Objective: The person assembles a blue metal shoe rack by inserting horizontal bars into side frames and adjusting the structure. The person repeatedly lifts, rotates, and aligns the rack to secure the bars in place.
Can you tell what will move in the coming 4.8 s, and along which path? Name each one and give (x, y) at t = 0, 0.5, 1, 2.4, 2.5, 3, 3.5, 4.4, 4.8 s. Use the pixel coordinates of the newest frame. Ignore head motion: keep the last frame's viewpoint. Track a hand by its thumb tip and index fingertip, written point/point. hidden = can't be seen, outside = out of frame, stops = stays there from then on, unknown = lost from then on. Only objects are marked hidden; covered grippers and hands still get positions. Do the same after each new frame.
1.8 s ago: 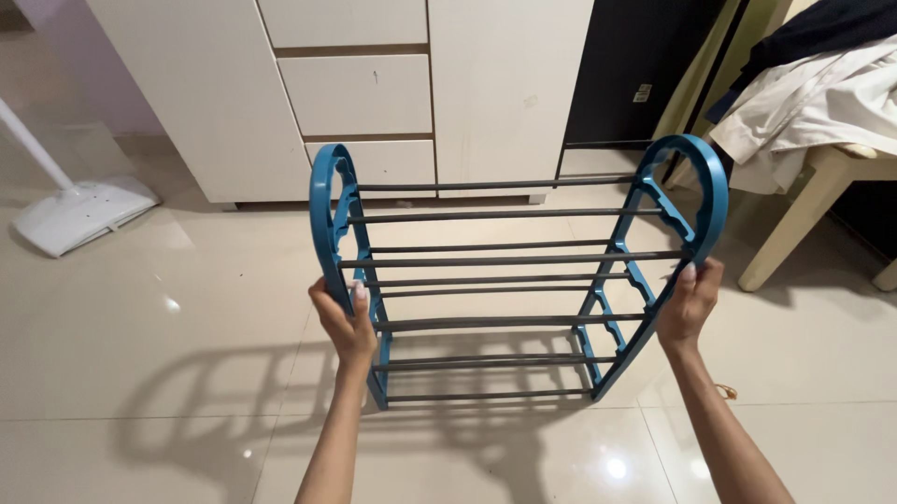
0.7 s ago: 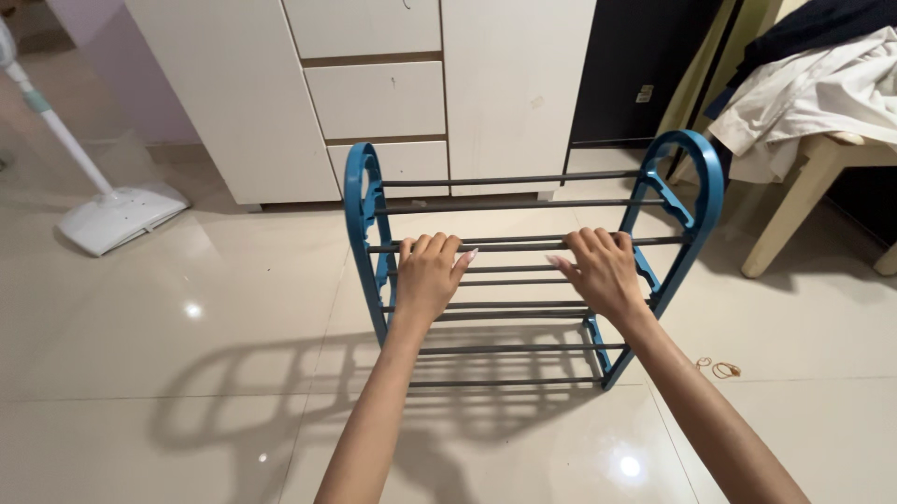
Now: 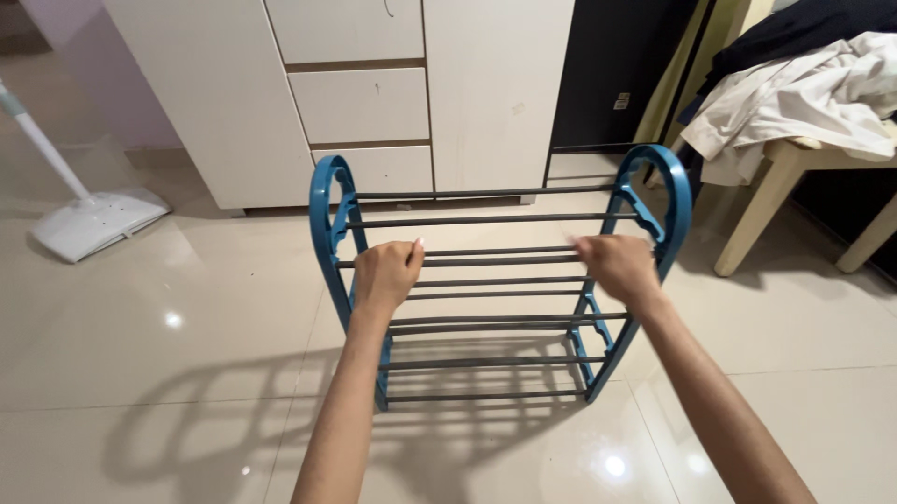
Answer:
blue shoe rack with dark metal bars: (491, 287) (510, 290) (542, 282) (546, 283) (546, 284) (548, 286) (535, 293) (524, 286) (523, 285)
left hand: (426, 239)/(415, 268) (458, 239)/(444, 262) (546, 233)/(534, 245) (553, 239)/(543, 223) (547, 238)/(541, 223) (537, 231)/(544, 233) (527, 241)/(525, 235) (540, 232)/(533, 222) (547, 282)/(532, 272)
right hand: (570, 244)/(588, 266) (634, 238)/(650, 273) (627, 251)/(639, 269) (654, 246)/(678, 226) (653, 240)/(676, 225) (631, 230)/(671, 237) (623, 240)/(660, 254) (574, 275)/(595, 234) (571, 280)/(577, 277)

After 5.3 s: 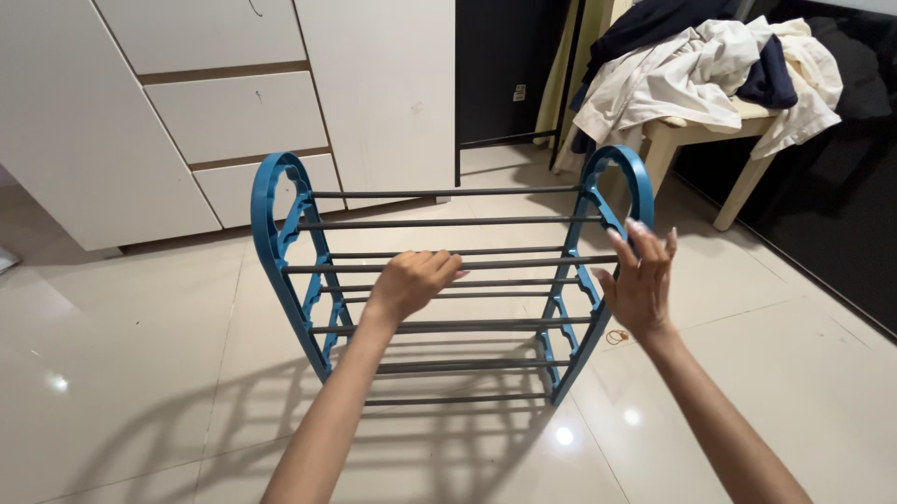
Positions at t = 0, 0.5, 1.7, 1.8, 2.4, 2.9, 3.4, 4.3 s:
blue shoe rack with dark metal bars: (446, 286) (454, 288) (437, 274) (437, 272) (456, 264) (450, 273) (436, 286) (428, 283)
left hand: (463, 272)/(450, 264) (501, 273)/(486, 269) (585, 265)/(569, 224) (574, 268)/(560, 233) (420, 237)/(418, 213) (432, 246)/(425, 243) (550, 323)/(547, 312) (540, 322)/(538, 309)
right hand: (594, 262)/(613, 230) (646, 222)/(639, 212) (580, 224)/(584, 215) (573, 227)/(581, 215) (613, 206)/(620, 193) (606, 254)/(601, 254) (613, 276)/(588, 268) (601, 273)/(577, 271)

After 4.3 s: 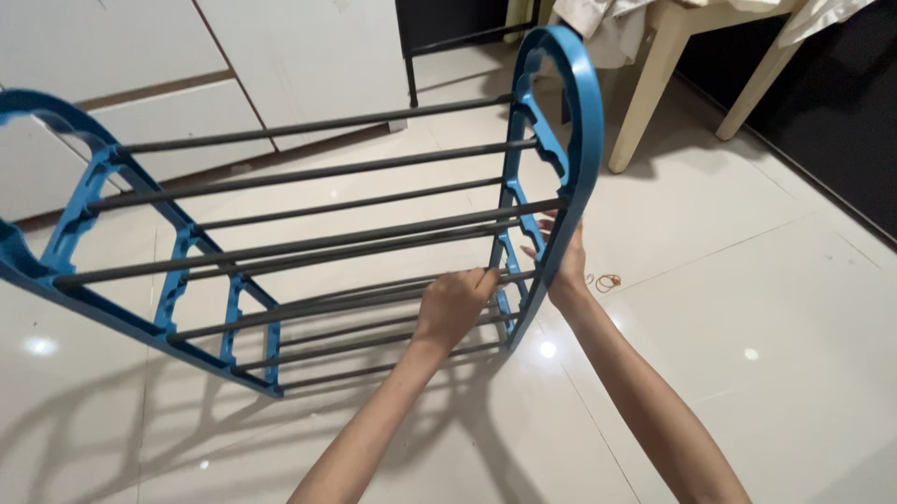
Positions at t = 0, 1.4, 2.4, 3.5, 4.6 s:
blue shoe rack with dark metal bars: (356, 245) (378, 314) (377, 303) (374, 306) (350, 256)
left hand: (497, 287)/(494, 271) (489, 312)/(481, 311) (483, 312)/(471, 312) (415, 266)/(416, 235) (425, 239)/(426, 233)
right hand: (575, 217)/(547, 213) (538, 277)/(528, 292) (578, 264)/(554, 264) (498, 262)/(500, 282) (520, 261)/(521, 263)

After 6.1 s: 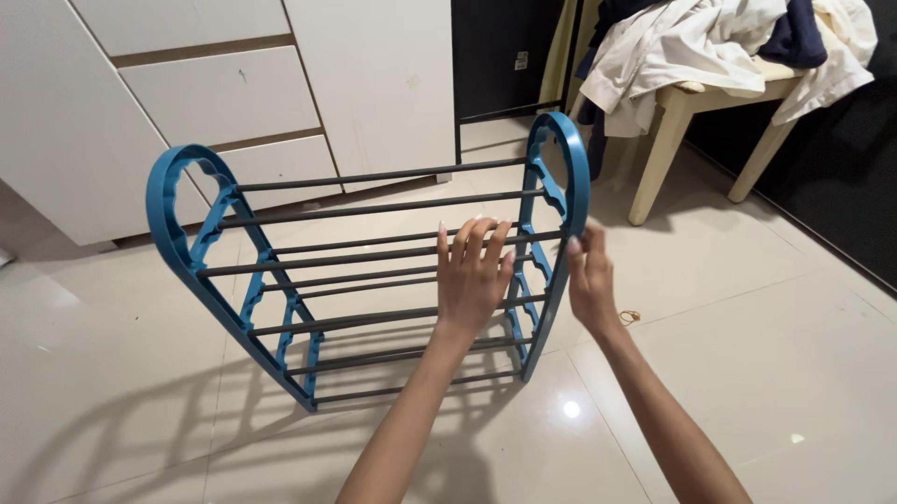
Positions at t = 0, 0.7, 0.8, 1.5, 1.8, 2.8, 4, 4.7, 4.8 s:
blue shoe rack with dark metal bars: (399, 277) (409, 261) (413, 253) (409, 257) (433, 242) (377, 243) (406, 270) stops
left hand: (510, 256)/(507, 231) (497, 241)/(491, 244) (477, 235)/(471, 244) (520, 198)/(504, 170) (472, 193)/(471, 168) (381, 194)/(281, 162) (250, 220)/(230, 178) (339, 259)/(311, 273) (356, 267)/(321, 278)
right hand: (576, 238)/(569, 231) (547, 225)/(552, 216) (533, 240)/(539, 228) (563, 170)/(546, 169) (543, 183)/(538, 182) (371, 253)/(368, 224) (448, 209)/(488, 238) (504, 242)/(538, 236) (496, 245)/(530, 234)

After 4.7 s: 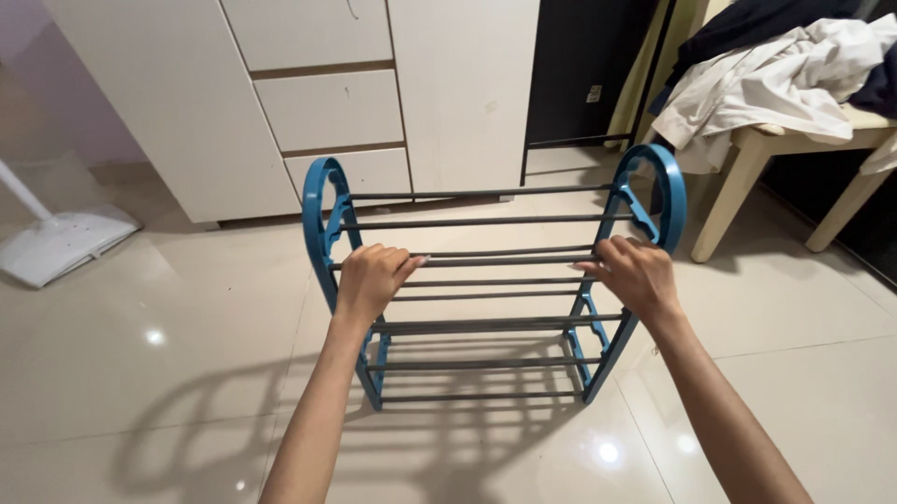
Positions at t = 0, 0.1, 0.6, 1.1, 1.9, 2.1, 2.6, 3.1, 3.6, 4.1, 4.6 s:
left hand: (430, 264)/(403, 273) (443, 273)/(410, 279) (478, 284)/(462, 255) (507, 277)/(479, 223) (455, 242)/(453, 229) (454, 243)/(455, 238) (439, 242)/(434, 234) (376, 243)/(384, 245) (403, 240)/(403, 235) (355, 219)/(314, 208) (372, 217)/(320, 216)
right hand: (578, 265)/(613, 263) (571, 267)/(605, 260) (681, 196)/(674, 176) (683, 196)/(667, 178) (671, 196)/(664, 179) (675, 195)/(666, 177) (619, 205)/(629, 186) (523, 240)/(524, 229) (473, 248)/(477, 240) (440, 239)/(443, 239) (450, 232)/(455, 228)

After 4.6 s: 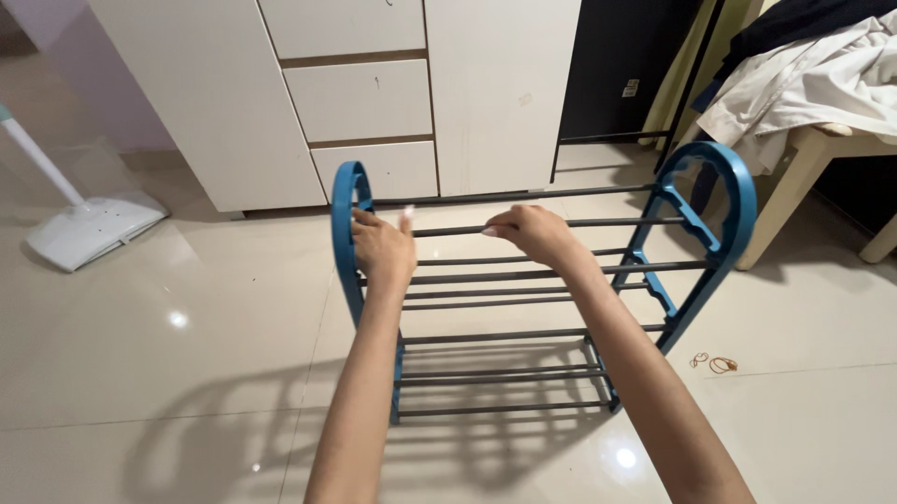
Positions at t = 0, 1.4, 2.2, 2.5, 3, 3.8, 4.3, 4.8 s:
blue shoe rack with dark metal bars: (519, 294) (552, 292) (559, 289) (556, 292) (548, 286) (555, 285) stops
left hand: (404, 214)/(351, 211) (633, 232)/(620, 237) (704, 235)/(704, 244) (713, 238)/(709, 249) (713, 237)/(710, 242) (709, 234)/(702, 240) (699, 234)/(697, 237) (584, 241)/(576, 237)
right hand: (488, 233)/(492, 229) (769, 182)/(782, 173) (795, 188)/(816, 160) (787, 191)/(809, 167) (790, 202)/(796, 197) (781, 198)/(787, 193) (775, 198)/(780, 195) (769, 194)/(772, 188)

